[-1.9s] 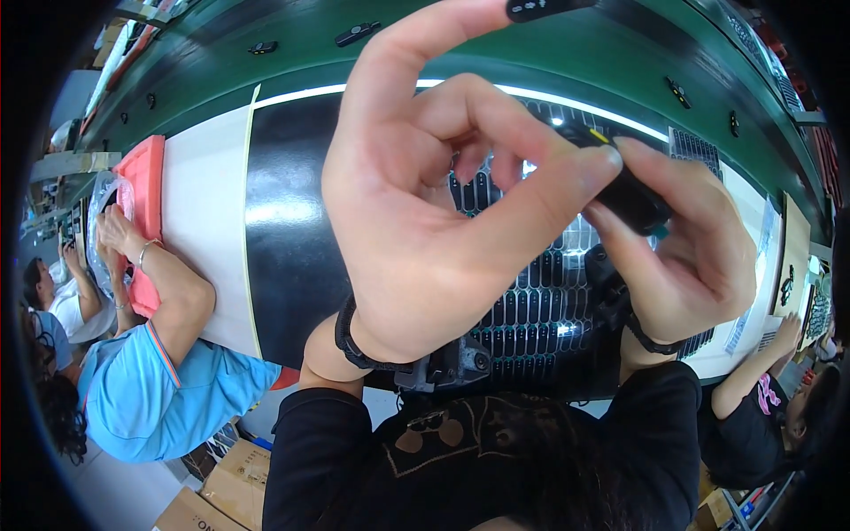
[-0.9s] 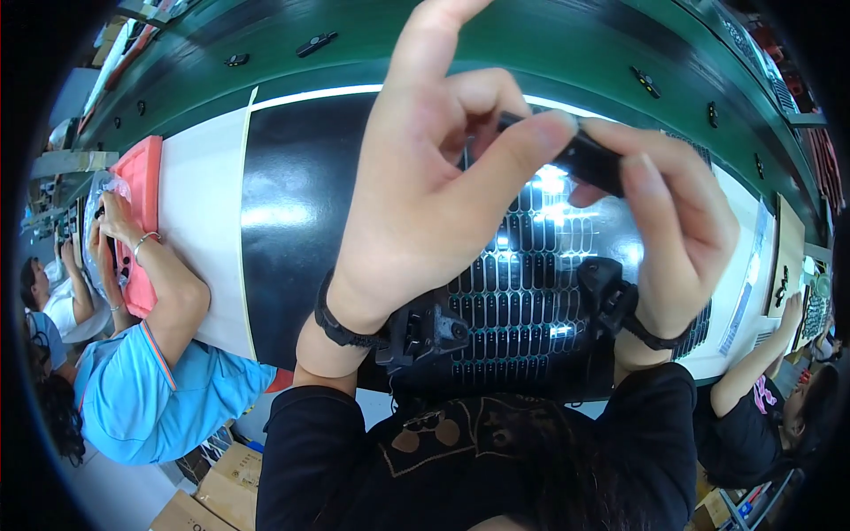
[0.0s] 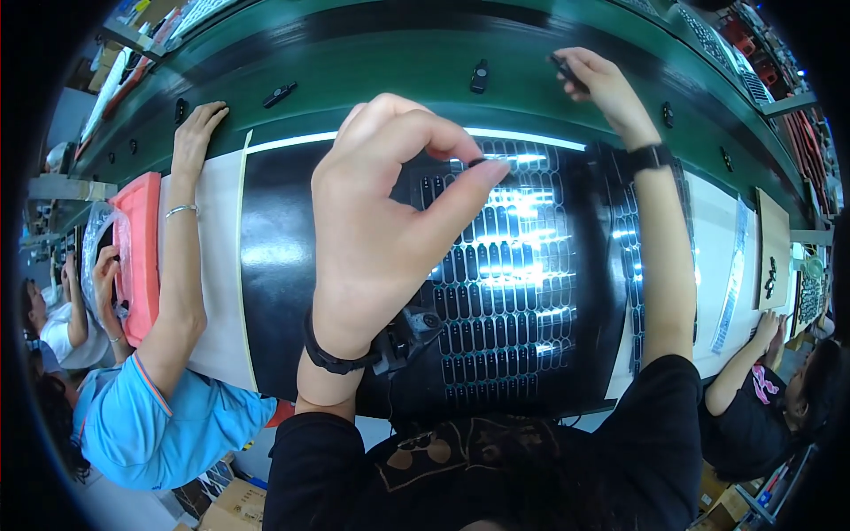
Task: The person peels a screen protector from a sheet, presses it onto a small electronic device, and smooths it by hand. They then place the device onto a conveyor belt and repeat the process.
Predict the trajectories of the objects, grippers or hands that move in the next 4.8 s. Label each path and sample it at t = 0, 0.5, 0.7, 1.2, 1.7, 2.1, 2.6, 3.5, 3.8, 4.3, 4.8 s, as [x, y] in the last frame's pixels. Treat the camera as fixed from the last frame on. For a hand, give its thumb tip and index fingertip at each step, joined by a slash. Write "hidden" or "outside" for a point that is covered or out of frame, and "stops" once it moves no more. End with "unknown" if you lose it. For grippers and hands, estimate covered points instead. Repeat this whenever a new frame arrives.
small black electronic device: [567, 72] [521, 163] [535, 181] [546, 192] [538, 180] [515, 169] [505, 128] [492, 80] stops
small black electronic device: [667, 114] [667, 114] [667, 114] [667, 114] [667, 114] [667, 114] [667, 114] [576, 67] [560, 61] [492, 136] [508, 172]
black oval screen protector: [481, 162] [533, 170] [539, 187] [552, 200] [545, 188] hidden hidden hidden hidden hidden hidden
black oval screen protector: hidden hidden hidden hidden hidden hidden hidden [446, 170] [454, 170] [515, 156] [540, 187]
left hand: [465, 161]/[459, 154] [472, 162]/[463, 183] [486, 168]/[472, 187] [498, 181]/[475, 204] [483, 167]/[468, 174] [503, 152]/[493, 154] [424, 158]/[422, 153] [431, 173]/[445, 108] [442, 172]/[433, 56] [494, 175]/[451, 48] [473, 186]/[438, 75]
right hand: [562, 64]/[550, 57] [519, 184]/[507, 127] [520, 200]/[509, 139] [525, 208]/[514, 150] [529, 198]/[518, 147] [536, 180]/[505, 142] [515, 83]/[526, 48] [581, 70]/[605, 66] [560, 57]/[550, 55] [515, 162]/[512, 114] [525, 204]/[525, 143]

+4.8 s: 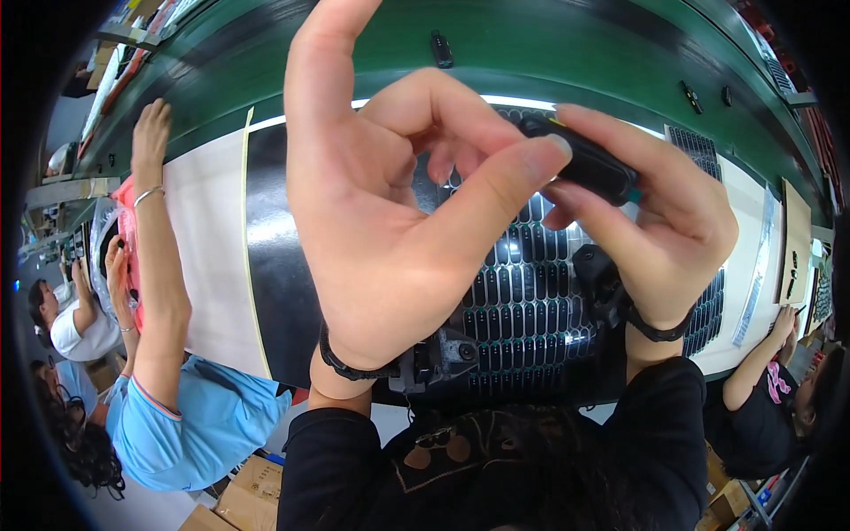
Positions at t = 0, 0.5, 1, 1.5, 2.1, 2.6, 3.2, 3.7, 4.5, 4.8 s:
small black electronic device: [579, 161] [576, 179] [581, 176] [582, 172] [383, 204] stops
small black electronic device: [691, 97] [691, 97] [691, 97] [691, 97] [617, 54] [591, 43] [608, 179] [611, 190] [557, 161] [524, 125]
black oval screen protector: hidden hidden hidden hidden hidden [539, 147] [611, 188] [616, 200] hidden hidden
left hand: [504, 165]/[459, 28] [502, 177]/[474, 55] [495, 171]/[476, 64] [484, 151]/[471, 52] [511, 153]/[513, 92] [505, 147]/[476, 141] [564, 174]/[534, 177] [572, 196]/[540, 188] [555, 167]/[535, 157] [517, 122]/[510, 121]
right hand: [566, 189]/[570, 116] [575, 200]/[576, 132] [578, 201]/[582, 134] [608, 196]/[582, 127] [575, 54]/[581, 34] [606, 42]/[586, 32] [578, 205]/[581, 131] [582, 217]/[589, 143] [589, 186]/[568, 131] [550, 128]/[518, 104]

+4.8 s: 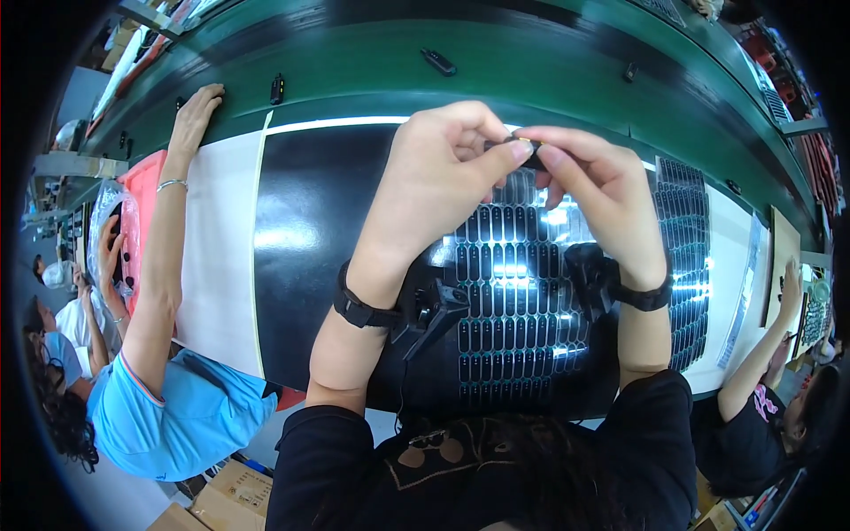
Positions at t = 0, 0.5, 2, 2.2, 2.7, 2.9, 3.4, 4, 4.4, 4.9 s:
small black electronic device: [526, 151] [359, 71] stops
clear sheet of black screen protectors: [515, 281] [515, 281] [560, 271] [557, 276] [568, 272] [570, 275] [571, 270] [573, 263] [743, 379] [575, 316]
left hand: [519, 148]/[513, 147] [499, 162]/[492, 126] [523, 321]/[518, 310] [521, 311]/[516, 299] [548, 393]/[569, 344] [554, 399]/[576, 349] [545, 378]/[569, 323] [487, 376]/[508, 330] [505, 441]/[558, 422] [541, 224]/[551, 203]
right hand: [548, 155]/[521, 132] [556, 89]/[549, 67] [576, 323]/[576, 314] [566, 323]/[580, 313] [569, 313]/[587, 305] [569, 312]/[587, 305] [576, 316]/[588, 309] [584, 324]/[593, 317] [778, 364]/[763, 353] [618, 192]/[629, 197]

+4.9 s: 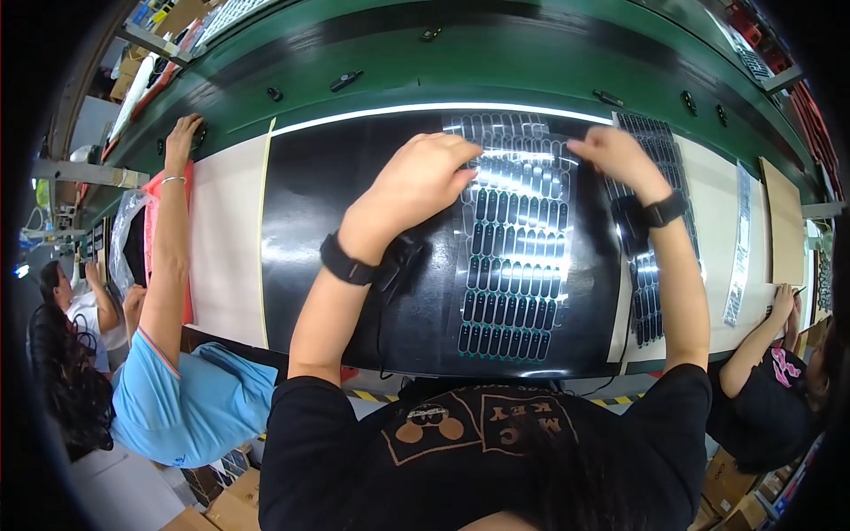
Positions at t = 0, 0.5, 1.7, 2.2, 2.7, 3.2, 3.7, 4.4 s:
small black electronic device: [432, 35] [432, 35] [378, 9] outside [479, 63] [486, 68] [489, 55] [520, 75]
clear sheet of black screen protectors: [515, 246] [514, 246] [517, 198] stops
black oval screen protector: hidden hidden [374, 76] [473, 47] [466, 30] [494, 40] [510, 54] [462, 34]
black oval screen protector: hidden hidden hidden [491, 102] [532, 127] [540, 129] [549, 134] hidden
left hand: [475, 171]/[482, 152] [498, 171]/[498, 164] [356, 116]/[351, 90] [463, 110]/[434, 44] [497, 119]/[424, 39] [502, 124]/[437, 42] [519, 133]/[471, 47] [488, 109]/[467, 50]
right hand: [567, 146]/[582, 151] [520, 152]/[538, 135] [376, 23]/[379, 20] [508, 77]/[500, 55] [536, 155]/[528, 107] [542, 162]/[535, 112] [549, 164]/[544, 120] [549, 82]/[530, 78]

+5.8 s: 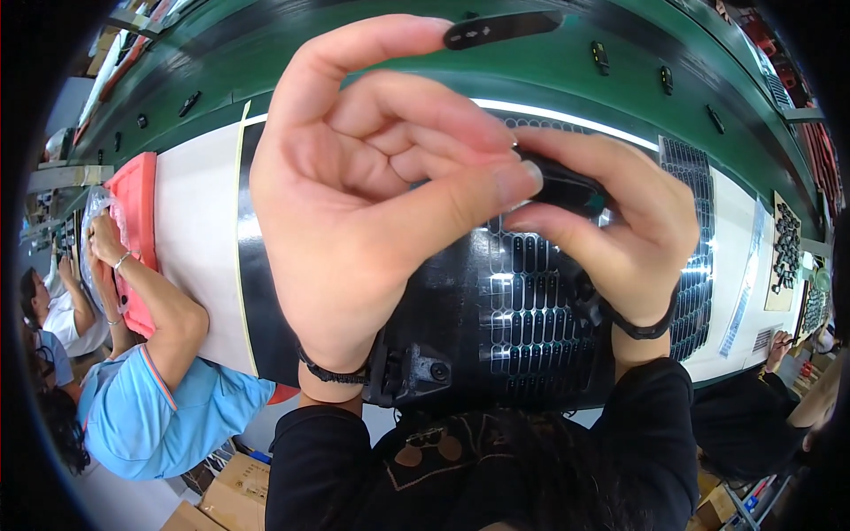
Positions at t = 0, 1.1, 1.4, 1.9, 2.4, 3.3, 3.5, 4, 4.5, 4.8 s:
small black electronic device: [560, 186] [563, 193] [499, 157] [309, 36] stops
small black electronic device: [599, 57] [599, 57] [599, 57] [540, 30] [514, 22] [568, 177] [574, 170] [574, 172] [562, 146] [530, 122]
black oval screen protector: [502, 28] [547, 86] [525, 78] [424, 46] [477, 144] [576, 186] [581, 184] [586, 184] hidden hidden
black oval screen protector: [564, 190] [584, 189] hidden hidden hidden hidden hidden hidden hidden hidden
left hand: [483, 182]/[399, 27] [506, 184]/[508, 75] [503, 169]/[492, 71] [428, 106]/[404, 58] [438, 143]/[412, 136] [519, 159]/[487, 179] [524, 154]/[494, 172] [540, 168]/[513, 180] [509, 137]/[497, 134] [531, 137]/[520, 122]
right hand: [523, 216]/[533, 141] [549, 215]/[548, 145] [552, 166]/[518, 133] [528, 42]/[511, 15] [524, 54]/[531, 33] [560, 208]/[576, 135] [563, 206]/[580, 135] [565, 204]/[585, 140] [561, 183]/[567, 123] [557, 150]/[549, 105]

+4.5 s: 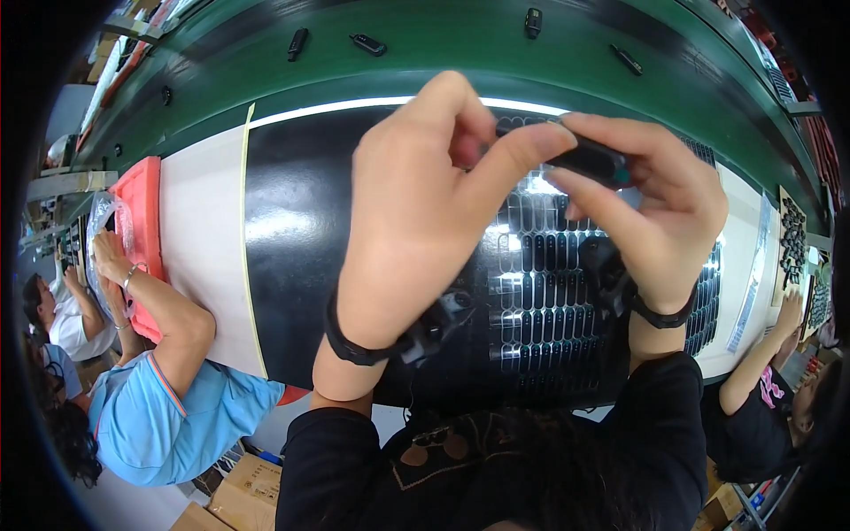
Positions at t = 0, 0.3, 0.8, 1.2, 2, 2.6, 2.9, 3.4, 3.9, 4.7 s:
small black electronic device: [576, 154] [547, 131] [498, 64] outside stops
small black electronic device: [533, 23] [533, 23] [533, 23] [486, 18] [612, 40] [612, 40] [612, 40] [612, 40] hidden hidden
small black electronic device: [626, 60] [626, 60] [626, 60] [620, 68] [614, 79] [581, 153] [585, 152] [647, 197] [645, 202] [644, 212]
black oval screen protector: hidden hidden hidden hidden hidden hidden hidden [541, 23] [567, 44] hidden
black oval screen protector: hidden hidden hidden hidden hidden hidden hidden [583, 248] [604, 261] [579, 280]
left hand: [520, 142]/[509, 138] [542, 142]/[531, 127] [458, 101]/[466, 72] [495, 124]/[507, 97] [587, 225]/[601, 202] [576, 211]/[580, 206] [591, 223]/[600, 186] [573, 176]/[513, 46] [601, 188]/[536, 58] [588, 194]/[529, 62]
right hand: [571, 186]/[577, 127] [568, 155]/[560, 110] [524, 67]/[495, 48] [494, 29]/[487, 12] [603, 62]/[593, 67] [579, 157]/[566, 144] [578, 166]/[566, 145] [604, 224]/[614, 158] [615, 239]/[624, 170] [625, 260]/[630, 185]

